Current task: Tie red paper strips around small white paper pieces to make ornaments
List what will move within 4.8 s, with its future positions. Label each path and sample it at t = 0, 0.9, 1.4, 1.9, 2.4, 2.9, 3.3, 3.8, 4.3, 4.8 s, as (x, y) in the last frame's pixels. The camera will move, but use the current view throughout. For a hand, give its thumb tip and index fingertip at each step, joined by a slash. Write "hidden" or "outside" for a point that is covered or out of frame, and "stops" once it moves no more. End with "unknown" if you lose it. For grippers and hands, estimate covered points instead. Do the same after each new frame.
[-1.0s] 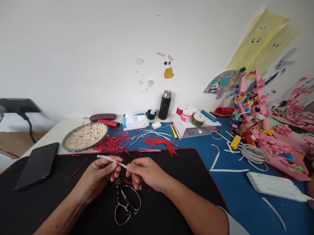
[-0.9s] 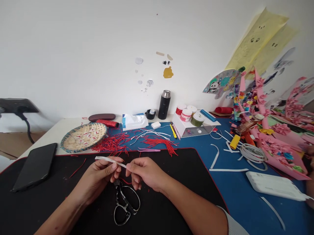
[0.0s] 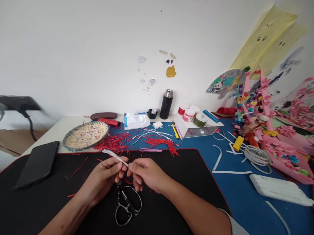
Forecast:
white paper strip: (117, 157) (116, 155) (116, 157) (128, 168) (130, 168) (128, 167) (128, 170) (127, 169) stops
left hand: (124, 165)/(126, 159) (125, 164)/(127, 163) (124, 163)/(126, 165) (131, 175)/(132, 178) (132, 174)/(134, 176) (131, 172)/(132, 175) (132, 171)/(132, 176) (130, 171)/(130, 172) (129, 168)/(128, 169) (129, 166)/(129, 167)
right hand: (126, 164)/(129, 175) (124, 168)/(127, 179) (130, 159)/(129, 167) (131, 159)/(131, 161) (131, 160)/(134, 162) (132, 158)/(131, 165) (130, 160)/(130, 169) (124, 169)/(128, 168) (125, 167)/(131, 166) (126, 163)/(130, 173)

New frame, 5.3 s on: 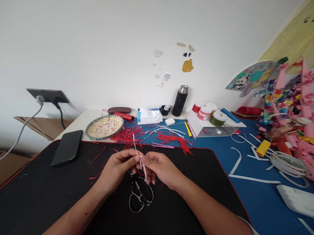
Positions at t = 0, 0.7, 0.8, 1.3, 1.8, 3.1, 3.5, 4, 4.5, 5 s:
right hand: (140, 155)/(142, 167) (140, 157)/(138, 170) (140, 157)/(138, 171) (141, 155)/(143, 168) (140, 160)/(142, 170) (136, 163)/(139, 177) (137, 163)/(138, 176) (136, 164)/(140, 174) (137, 161)/(139, 173) (137, 162)/(139, 173)

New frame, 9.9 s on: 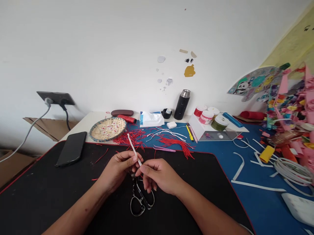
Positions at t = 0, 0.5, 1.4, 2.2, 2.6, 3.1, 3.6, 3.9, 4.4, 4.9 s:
white paper strip: (138, 160) (141, 172) (145, 164) (146, 167) (146, 170) (147, 171) (143, 167) (141, 165) (145, 167) (145, 168)
left hand: (140, 156)/(141, 159) (144, 168)/(145, 173) (147, 162)/(147, 165) (147, 163)/(147, 167) (148, 166)/(149, 169) (149, 167)/(149, 170) (144, 159)/(145, 160) (141, 157)/(142, 158) (144, 160)/(145, 162) (144, 160)/(145, 160)
right hand: (139, 165)/(137, 177) (144, 157)/(142, 164) (145, 157)/(144, 160) (143, 161)/(147, 163) (142, 163)/(148, 164) (143, 161)/(148, 164) (141, 162)/(146, 165) (141, 164)/(144, 166) (141, 162)/(146, 168) (141, 162)/(145, 169)

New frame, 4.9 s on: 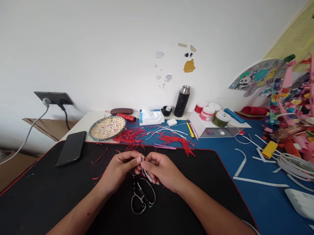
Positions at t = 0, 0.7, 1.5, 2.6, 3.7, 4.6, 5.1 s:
left hand: (143, 158)/(145, 159) (146, 161)/(146, 165) (146, 163)/(146, 166) (144, 157)/(145, 159) (140, 160)/(142, 160) (144, 162)/(144, 165) (142, 162)/(144, 163)
right hand: (140, 161)/(145, 167) (142, 158)/(147, 167) (142, 159)/(147, 168) (142, 163)/(143, 172) (139, 166)/(141, 177) (140, 168)/(143, 177) (138, 167)/(141, 177)

